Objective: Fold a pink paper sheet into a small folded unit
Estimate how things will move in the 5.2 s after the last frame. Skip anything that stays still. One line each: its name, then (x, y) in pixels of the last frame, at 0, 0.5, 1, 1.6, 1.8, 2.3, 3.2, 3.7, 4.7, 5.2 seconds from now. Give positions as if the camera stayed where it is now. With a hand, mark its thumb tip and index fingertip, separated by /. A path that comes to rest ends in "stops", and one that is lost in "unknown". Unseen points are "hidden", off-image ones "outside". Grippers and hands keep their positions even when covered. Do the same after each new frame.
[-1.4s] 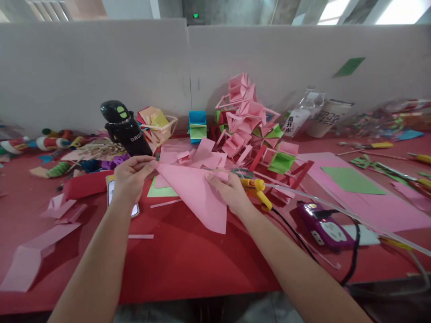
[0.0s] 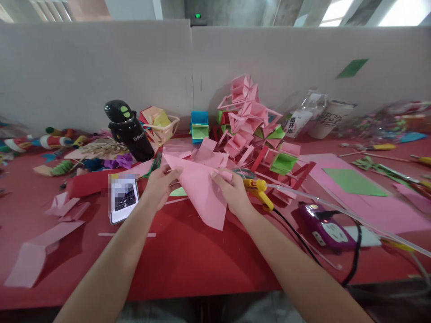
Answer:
pink paper sheet: (200, 188) (198, 189) (199, 190) (200, 184) (201, 183) (202, 179) (203, 174) (194, 183) (185, 183) (196, 233)
left hand: (183, 167)/(181, 166) (176, 163)/(173, 171) (169, 161)/(168, 163) (184, 168)/(181, 170) (183, 166)/(182, 171) (190, 172)/(190, 173) (195, 176)/(192, 182) (181, 176)/(178, 183) (167, 171)/(168, 174) (191, 204)/(193, 208)
right hand: (211, 172)/(213, 180) (211, 172)/(210, 176) (209, 173)/(208, 178) (213, 170)/(213, 174) (214, 170)/(213, 173) (217, 168)/(216, 171) (222, 166)/(220, 169) (206, 177)/(205, 174) (200, 183)/(201, 172) (193, 207)/(196, 217)

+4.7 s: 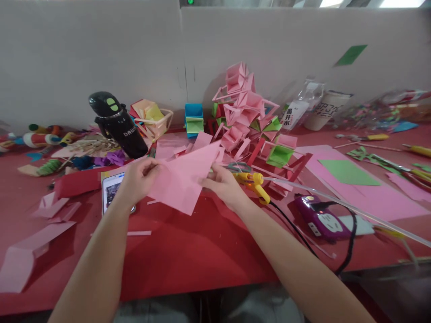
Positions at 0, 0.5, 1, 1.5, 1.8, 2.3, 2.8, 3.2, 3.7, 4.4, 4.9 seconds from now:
pink paper sheet: (182, 179) (195, 228) (168, 188) (181, 196) (183, 197) (195, 224) (195, 224) (188, 210) stops
left hand: (163, 168)/(164, 170) (188, 200)/(190, 204) (150, 169)/(151, 171) (183, 182)/(186, 182) (186, 177)/(186, 181) (194, 180)/(193, 183) (185, 169)/(184, 172) (170, 161)/(167, 156) (171, 161)/(167, 157) (168, 158)/(169, 161) (167, 156)/(164, 161)
right hand: (197, 179)/(197, 167) (190, 203)/(193, 212) (202, 177)/(205, 189) (202, 171)/(203, 176) (210, 163)/(208, 168) (199, 173)/(208, 184) (190, 187)/(204, 195) (189, 193)/(211, 194) (190, 193)/(206, 196) (190, 194)/(204, 197) (187, 197)/(207, 195)

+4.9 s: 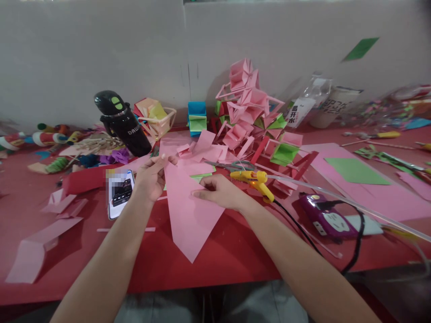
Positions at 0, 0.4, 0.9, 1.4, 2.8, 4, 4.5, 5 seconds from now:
pink paper sheet: (190, 207) (191, 201) (192, 196) (194, 192) (196, 178) (190, 215) (185, 236) (182, 227)
left hand: (170, 154)/(167, 160) (178, 160)/(174, 162) (184, 166)/(177, 169) (194, 178)/(191, 177) (185, 168)/(181, 177) (187, 193)/(184, 199) (186, 208)/(184, 213) (188, 200)/(183, 207)
right hand: (190, 194)/(210, 194) (193, 188)/(214, 190) (196, 184)/(215, 188) (196, 185)/(217, 188) (204, 169)/(220, 178) (211, 159)/(207, 175) (209, 208)/(206, 210) (205, 204)/(203, 207)

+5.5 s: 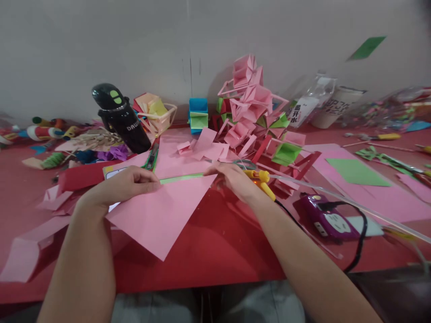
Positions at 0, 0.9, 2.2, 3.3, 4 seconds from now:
pink paper sheet: (160, 210) (153, 211) (195, 175) (202, 214) (185, 207)
left hand: (163, 187)/(160, 193) (156, 189)/(152, 195) (179, 164)/(170, 151) (182, 182)/(184, 188) (167, 176)/(170, 180)
right hand: (211, 163)/(206, 176) (214, 182)/(215, 186) (190, 193)/(192, 168) unknown

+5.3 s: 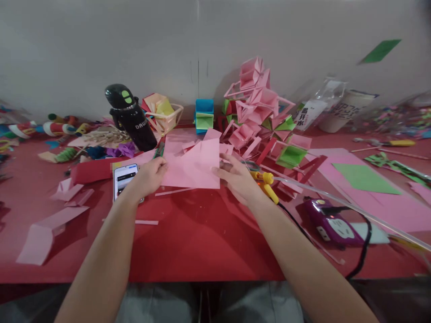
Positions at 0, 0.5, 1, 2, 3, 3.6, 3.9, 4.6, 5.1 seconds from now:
pink paper sheet: (195, 168) (210, 212) (213, 208) (214, 215) (199, 204) (198, 202) (198, 200) (197, 201) (197, 204)
left hand: (170, 165)/(167, 171) (197, 190)/(197, 182) (188, 194)/(194, 183) (199, 206)/(199, 200) (208, 186)/(191, 189) (207, 182)/(190, 186) (207, 183)/(190, 187) stops
right hand: (212, 171)/(213, 157) (213, 194)/(211, 193) (222, 195)/(218, 193) (211, 216)/(210, 202) (212, 198)/(222, 200) (213, 192)/(222, 201) (212, 193)/(222, 201) (212, 193)/(223, 202) (213, 192)/(219, 201)

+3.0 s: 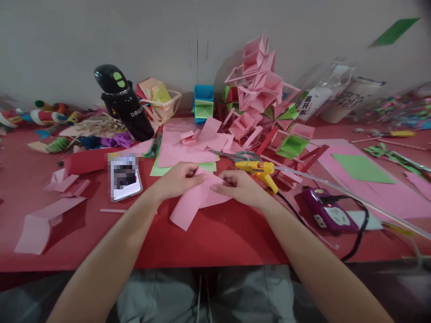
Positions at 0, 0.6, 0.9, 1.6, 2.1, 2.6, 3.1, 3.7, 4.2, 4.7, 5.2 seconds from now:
pink paper sheet: (199, 195) (198, 192) (197, 190) (197, 191) (197, 194) (199, 194) (197, 195) (196, 194) (202, 180) (206, 172) (207, 170)
left hand: (208, 176)/(191, 179) (207, 172)/(190, 177) (207, 173)/(189, 177) (208, 173)/(189, 177) (209, 175)/(191, 179) (204, 168)/(198, 174) (201, 168)/(198, 174) (201, 167)/(199, 171) (205, 162)/(195, 174) (204, 164)/(195, 173) (202, 166)/(192, 173)
right hand: (212, 188)/(222, 191) (213, 182)/(222, 191) (213, 183)/(222, 191) (212, 183)/(223, 192) (213, 182)/(219, 191) (213, 181)/(218, 190) (212, 181)/(218, 191) (213, 181)/(218, 190) (220, 171)/(222, 180) (225, 167)/(226, 176) (228, 165)/(228, 174)

